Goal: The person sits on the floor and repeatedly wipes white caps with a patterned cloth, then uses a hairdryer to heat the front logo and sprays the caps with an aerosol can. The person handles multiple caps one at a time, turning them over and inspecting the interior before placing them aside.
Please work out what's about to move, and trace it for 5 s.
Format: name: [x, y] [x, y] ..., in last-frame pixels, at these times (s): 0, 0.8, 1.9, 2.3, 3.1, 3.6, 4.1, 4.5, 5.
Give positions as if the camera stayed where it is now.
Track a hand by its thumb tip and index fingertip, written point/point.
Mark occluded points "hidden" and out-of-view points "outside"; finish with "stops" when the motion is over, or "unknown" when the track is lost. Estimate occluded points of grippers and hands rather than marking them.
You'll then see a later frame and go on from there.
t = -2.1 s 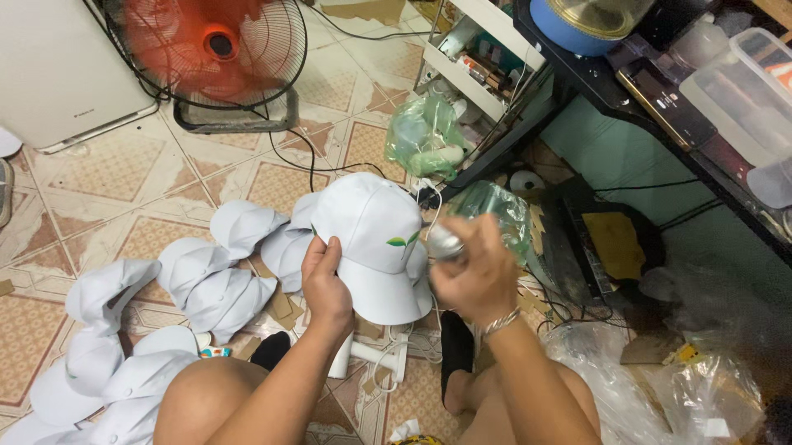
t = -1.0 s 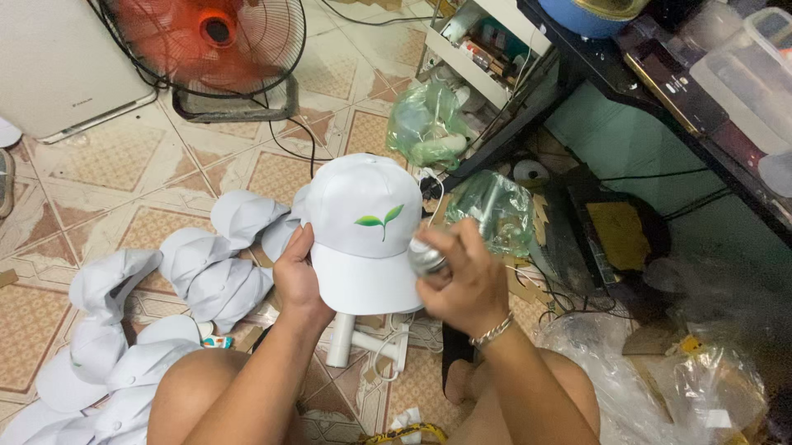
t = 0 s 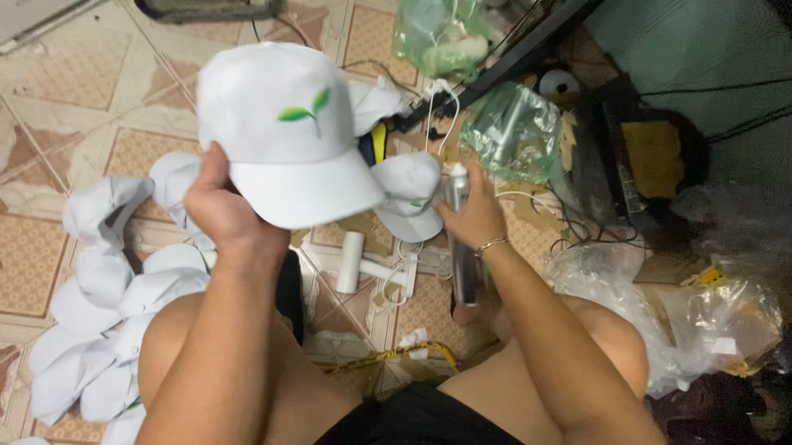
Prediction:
white cap with green sprout logo: [285, 133] [246, 154] [371, 215] [436, 384] [546, 250] [553, 273] [422, 342] [443, 404] [442, 404]
silver aerosol can: [463, 235] [450, 294] [450, 294] [450, 294] [450, 294] [450, 294] hidden hidden hidden
brown cardboard strip: hidden hidden [403, 236] [491, 334] [637, 267] [625, 325] [610, 398] [429, 384] [416, 417]
green and brown patterned cloth: hidden hidden [366, 298] outside [415, 395] [401, 277] [420, 326] [457, 419] [457, 419]
watermelon plush ball: hidden hidden hidden hidden [416, 423] [365, 283] [381, 318] [408, 373] [408, 373]
left hand: [213, 146]/[239, 116] [186, 156]/[207, 142] [321, 205]/[339, 200] [418, 426]/[406, 349] [360, 343]/[347, 312] [402, 268]/[383, 259] [400, 419]/[393, 396] outside outside
right hand: [437, 203]/[463, 161] [354, 219]/[349, 214] [402, 277]/[391, 239] [477, 369]/[460, 361] [588, 270]/[587, 273] [597, 343]/[596, 319] [586, 395]/[606, 366] [421, 392]/[416, 358] [426, 434]/[419, 418]

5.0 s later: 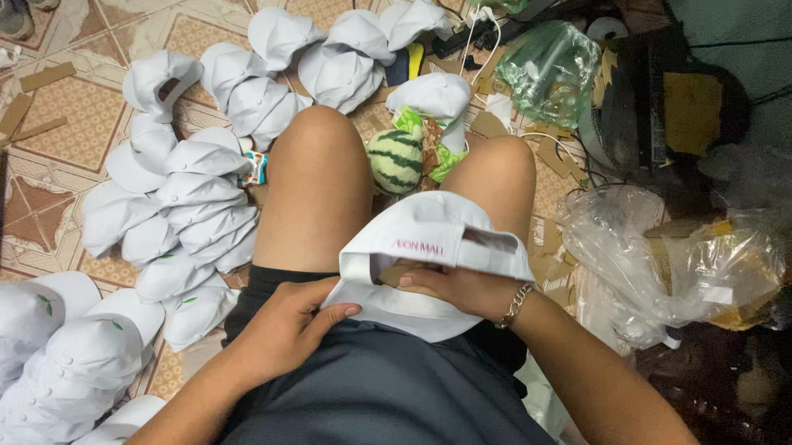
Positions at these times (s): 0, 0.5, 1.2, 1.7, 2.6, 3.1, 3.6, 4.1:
white cap with green sprout logo: [427, 260] [436, 258] [414, 239] [406, 255] [422, 249] [413, 251] [412, 259] [408, 240]
brown cardboard strip: [402, 274] [419, 287] [410, 248] [406, 247] [414, 250] [413, 254] [407, 260] [401, 248]
left hand: [353, 308]/[361, 293] [357, 306]/[361, 293] [355, 244]/[331, 248] [347, 247]/[380, 225] [387, 222]/[389, 193] [385, 201]/[363, 188] [375, 221]/[375, 198] [381, 194]/[370, 156]
right hand: [408, 287]/[405, 278] [406, 281]/[407, 261] [480, 240]/[519, 208] [472, 261]/[446, 247] [458, 254]/[511, 213] [454, 266]/[507, 236] [455, 279]/[505, 248] [451, 251]/[489, 217]

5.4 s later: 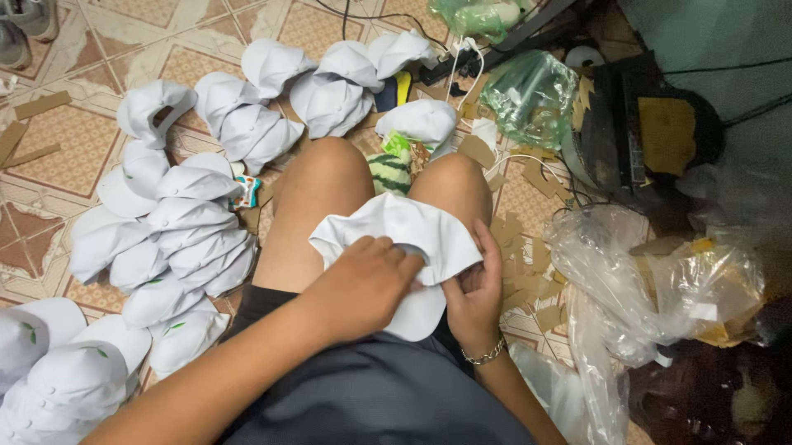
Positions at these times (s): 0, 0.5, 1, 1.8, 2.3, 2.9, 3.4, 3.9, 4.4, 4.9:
white cap with green sprout logo: [402, 253] [398, 264] [392, 304] [398, 314] [385, 234] [176, 16] [200, 66] stops
white cap with green sprout logo: [418, 121] [418, 121] [418, 121] [418, 121] [418, 121] [418, 121] [412, 134] [408, 130] [435, 113] [392, 109]
left hand: [416, 288]/[418, 265] [422, 312]/[412, 286] [340, 328]/[384, 323] [330, 303]/[353, 285] [337, 183]/[350, 198] [167, 10]/[156, 1] [290, 111]/[295, 112] [313, 124]/[319, 122] [364, 94]/[370, 87] [385, 71]/[394, 79]
right hand: [440, 267]/[480, 223] [458, 282]/[490, 256] [318, 415]/[291, 405] [464, 264]/[452, 272] [446, 164]/[437, 156] [461, 126]/[453, 119] [427, 145]/[442, 134] [424, 147]/[433, 140] [443, 131]/[455, 128] [389, 158]/[416, 85]

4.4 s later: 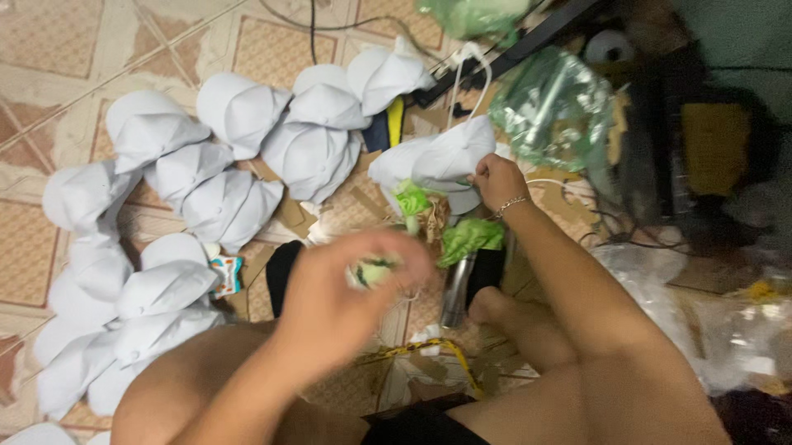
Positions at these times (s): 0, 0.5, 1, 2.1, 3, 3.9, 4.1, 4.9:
green and brown patterned cloth: [443, 222] [443, 222] [443, 222] [443, 222] [443, 222] [443, 222] [443, 222] [462, 238]
watermelon plush ball: [377, 268] [377, 268] [377, 268] [384, 258] outside outside [369, 413] [339, 277]
white cap with green sprout logo: [453, 151] [432, 234] [421, 255] [320, 97] outside outside [313, 437] [323, 300]
left hand: [408, 266]/[411, 241] [433, 225]/[439, 214] [431, 279]/[413, 248] [313, 195]/[285, 159] outside outside outside/[269, 439] [283, 315]/[271, 287]
right hand: [469, 179]/[483, 174] [452, 347]/[483, 247] [483, 276]/[479, 250] [386, 284]/[385, 236] outside outside [477, 326]/[464, 302] [477, 218]/[488, 199]

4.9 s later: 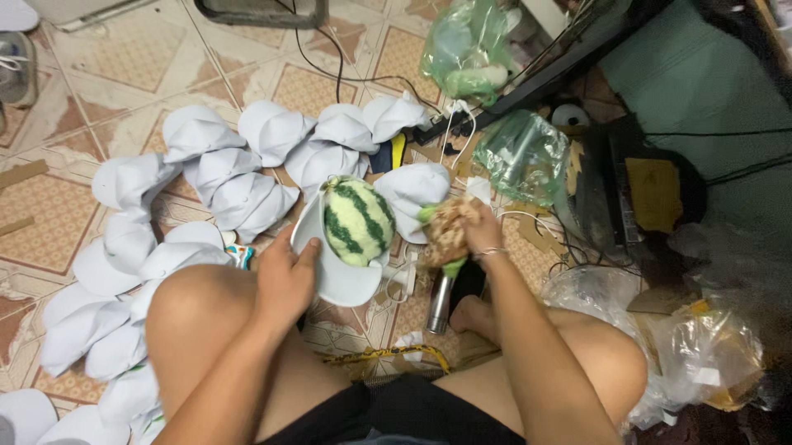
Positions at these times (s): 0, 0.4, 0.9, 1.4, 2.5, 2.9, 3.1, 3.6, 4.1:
green and brown patterned cloth: [448, 231] [539, 356] [448, 418] [428, 387] [420, 404] [434, 418] [432, 428] [420, 352] [447, 356]
watermelon plush ball: [358, 221] [416, 310] hidden hidden [435, 353] [444, 353] [446, 361] [441, 346] hidden
white cap with green sprout logo: [337, 253] [380, 352] outside outside outside outside [376, 443] [382, 371] [409, 341]
left hand: [316, 239]/[307, 222] [357, 331]/[362, 310] [367, 424]/[375, 384] [341, 425]/[345, 378] [355, 414]/[367, 372] outside/[361, 377] outside/[381, 384] outside/[377, 354] [413, 429]/[384, 341]
right hand: [460, 217]/[469, 204] [584, 348]/[558, 300] outside/[409, 422] [362, 432]/[359, 411] [386, 444]/[374, 400] [398, 435]/[409, 388] outside/[452, 412] [387, 410]/[395, 410] [426, 403]/[424, 384]

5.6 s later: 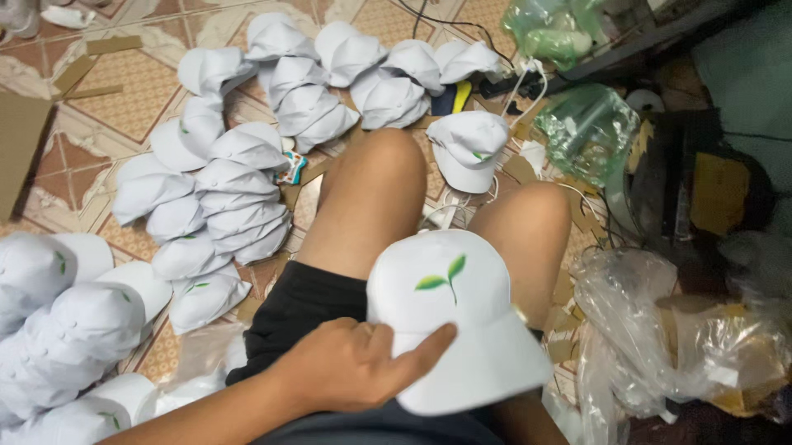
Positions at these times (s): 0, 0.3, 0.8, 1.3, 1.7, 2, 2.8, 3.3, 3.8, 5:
green and brown patterned cloth: hidden hidden hidden hidden hidden hidden [521, 1] [530, 69] [506, 96] [496, 126]
white cap with green sprout logo: [453, 315] [440, 327] [446, 310] [497, 198] [440, 59] [436, 49] outside outside [495, 10] [483, 46]
white handheld hairdryer: [439, 216] [439, 216] [439, 216] [439, 216] [439, 216] [394, 202] [677, 34] outside outside [732, 98]
left hand: [396, 354]/[444, 319] [380, 346]/[435, 344] [395, 269]/[399, 226] [465, 304]/[460, 223] [423, 101]/[431, 90] [414, 98]/[416, 98] outside [420, 17]/outside [405, 29]/outside [405, 60]/[428, 30]
right hand: [433, 330]/[448, 292] [459, 308]/[484, 256] [470, 297]/[509, 249] [522, 203]/[578, 176] [457, 158]/[481, 142] [399, 223]/[399, 202] [548, 120]/[560, 94] [633, 124]/[636, 108] [624, 148]/[619, 136] [588, 167]/[583, 155]

